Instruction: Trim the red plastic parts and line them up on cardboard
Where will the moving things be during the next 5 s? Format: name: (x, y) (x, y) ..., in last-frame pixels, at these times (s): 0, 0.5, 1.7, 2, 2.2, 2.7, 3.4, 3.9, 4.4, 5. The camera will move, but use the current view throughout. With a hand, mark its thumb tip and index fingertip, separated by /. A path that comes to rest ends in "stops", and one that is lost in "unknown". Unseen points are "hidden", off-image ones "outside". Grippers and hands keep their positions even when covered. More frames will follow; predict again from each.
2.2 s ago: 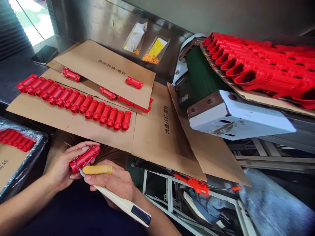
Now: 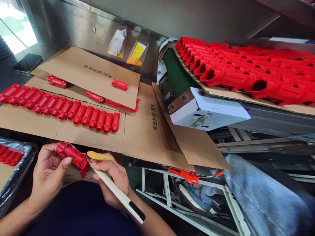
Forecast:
red plastic tube part: (73, 156) (77, 157) (78, 158) (77, 160) (77, 159) (78, 160) (78, 160) (82, 169) (72, 160) (69, 160)
cream utility knife: (117, 192) (118, 177) (115, 191) (109, 192) (109, 191) (112, 191) (110, 192) (128, 164) (118, 184) (116, 194)
left hand: (73, 154)/(64, 149) (75, 152)/(69, 144) (79, 158)/(74, 154) (82, 162)/(78, 160) (83, 161)/(78, 159) (83, 161)/(77, 159) (83, 162)/(77, 158) (81, 161)/(84, 150) (80, 161)/(76, 151) (78, 161)/(73, 152)
right hand: (94, 175)/(90, 168) (94, 167)/(90, 163) (92, 173)/(88, 165) (89, 170)/(84, 164) (89, 169)/(84, 163) (91, 171)/(87, 165) (89, 172)/(85, 166) (104, 158)/(100, 156) (96, 168)/(92, 163) (92, 176)/(88, 167)

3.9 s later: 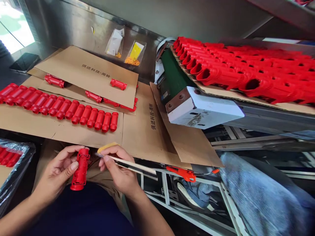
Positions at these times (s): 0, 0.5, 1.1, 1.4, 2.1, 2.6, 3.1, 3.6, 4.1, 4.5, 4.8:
red plastic tube part: (81, 168) (70, 159) (67, 159) (67, 161) (69, 159) (69, 163) (72, 160) (72, 164) (71, 166) (70, 164) (71, 162)
cream utility knife: (126, 163) (117, 183) (114, 192) (115, 192) (123, 198) (116, 192) (116, 200) (122, 191) (114, 201) (112, 200) (136, 172)
left hand: (79, 160)/(83, 149) (78, 160)/(74, 151) (76, 160)/(72, 151) (77, 161)/(70, 153) (76, 162)/(71, 153) (78, 163)/(72, 155) (77, 161)/(76, 162) (81, 166)/(74, 157) (81, 168)/(71, 161) (81, 165)/(73, 158) (78, 162)/(72, 154)
right hand: (103, 156)/(99, 155) (94, 167)/(90, 162) (90, 175)/(86, 166) (92, 173)/(88, 167) (98, 215)/(93, 207) (93, 176)/(89, 167) (93, 177)/(87, 171) (98, 179)/(95, 170) (94, 175)/(89, 166) (93, 175)/(88, 168) (112, 158)/(109, 153)

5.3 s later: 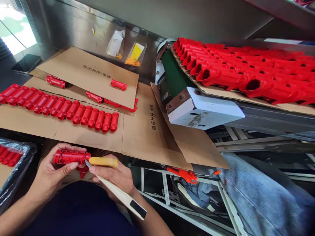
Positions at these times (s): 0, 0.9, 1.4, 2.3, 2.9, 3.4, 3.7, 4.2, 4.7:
red plastic tube part: (72, 159) (73, 156) (75, 156) (94, 160) (121, 123) stops
red plastic tube part: (119, 85) (119, 85) (119, 85) (119, 85) (127, 83) (119, 139) (94, 157) (82, 156) (80, 156)
cream utility knife: (117, 191) (116, 190) (129, 174) (164, 163) (170, 156) (168, 160) (128, 163) (121, 169) (117, 179)
left hand: (79, 158)/(73, 150) (77, 157)/(72, 142) (73, 154)/(76, 141) (103, 150)/(100, 134) (129, 96)/(125, 90) (113, 136)/(114, 131) (86, 156)/(86, 156) (80, 158)/(73, 146) (84, 154)/(76, 150)
right hand: (94, 177)/(88, 169) (93, 175)/(89, 166) (104, 160)/(101, 154) (146, 145)/(144, 141) (158, 142)/(151, 139) (144, 148)/(139, 146) (105, 159)/(105, 164) (96, 160)/(96, 163) (93, 165)/(92, 169)

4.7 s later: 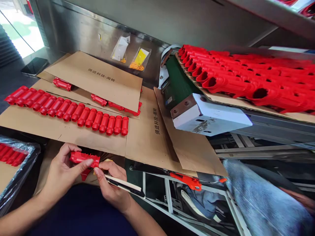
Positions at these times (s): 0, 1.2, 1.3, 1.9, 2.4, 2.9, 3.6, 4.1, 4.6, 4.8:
red plastic tube part: (85, 159) (81, 159) (81, 159) (82, 158) (80, 158) (81, 165) (76, 157) (77, 159) (75, 160) (74, 160)
cream utility knife: (121, 184) (115, 199) (115, 199) (118, 198) (132, 188) (113, 207) (119, 197) (118, 200) stops
left hand: (89, 157)/(80, 152) (81, 152)/(82, 143) (82, 151)/(82, 143) (82, 151)/(83, 143) (80, 151)/(82, 142) (85, 155)/(91, 150) (73, 155)/(67, 146) (77, 159)/(70, 150) (75, 158)/(67, 152) (76, 160)/(66, 154)
right hand: (97, 168)/(96, 172) (91, 186)/(85, 179) (91, 185)/(85, 179) (93, 185)/(88, 179) (107, 169)/(105, 165) (83, 196)/(78, 190) (98, 176)/(94, 167) (96, 177)/(92, 170) (96, 180)/(93, 172) (97, 179)/(94, 172)

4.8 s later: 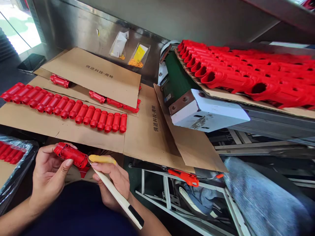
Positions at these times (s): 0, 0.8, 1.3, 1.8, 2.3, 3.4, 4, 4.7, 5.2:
red plastic tube part: (71, 156) (78, 156) (75, 155) (74, 156) (76, 157) (75, 158) (76, 159) (80, 166) (69, 157)
cream utility knife: (117, 195) (122, 174) (120, 184) (116, 191) (118, 172) (108, 187) (111, 186) (130, 159) (116, 181)
left hand: (73, 156)/(64, 150) (78, 153)/(72, 147) (73, 154)/(66, 145) (74, 153)/(67, 146) (76, 154)/(71, 146) (81, 160)/(77, 158) (80, 161)/(76, 157) (77, 159)/(81, 146) (75, 158)/(74, 149)
right hand: (95, 175)/(91, 168) (98, 166)/(96, 162) (94, 171)/(91, 165) (93, 173)/(88, 166) (95, 166)/(94, 161) (87, 167)/(82, 162) (90, 170)/(85, 163) (105, 151)/(103, 153) (92, 165)/(90, 159)

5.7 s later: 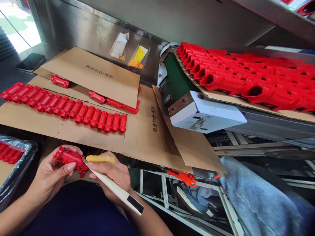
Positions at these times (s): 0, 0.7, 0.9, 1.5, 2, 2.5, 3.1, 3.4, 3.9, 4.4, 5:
red plastic tube part: (71, 159) (70, 159) (73, 156) (76, 159) (75, 156) (74, 157) (76, 158) (76, 157) (76, 157) (77, 158) (79, 160)
cream utility knife: (114, 187) (117, 186) (113, 201) (110, 153) (117, 181) (115, 181) (132, 175) (119, 184) (121, 186) (121, 171) (111, 187)
left hand: (78, 160)/(77, 152) (74, 160)/(75, 151) (73, 154)/(73, 142) (80, 162)/(73, 145) (73, 155)/(69, 139) (74, 156)/(69, 141) (75, 155)/(74, 140) (76, 157)/(71, 141) (76, 158)/(72, 141) (76, 158)/(74, 140) (79, 161)/(78, 149)
right hand: (89, 174)/(85, 166) (91, 174)/(90, 167) (91, 173)/(85, 170) (98, 152)/(96, 150) (93, 169)/(89, 162) (91, 171)/(88, 165) (107, 164)/(105, 159) (94, 173)/(91, 166) (93, 174)/(90, 167) (97, 165)/(96, 163) (88, 169)/(85, 161)

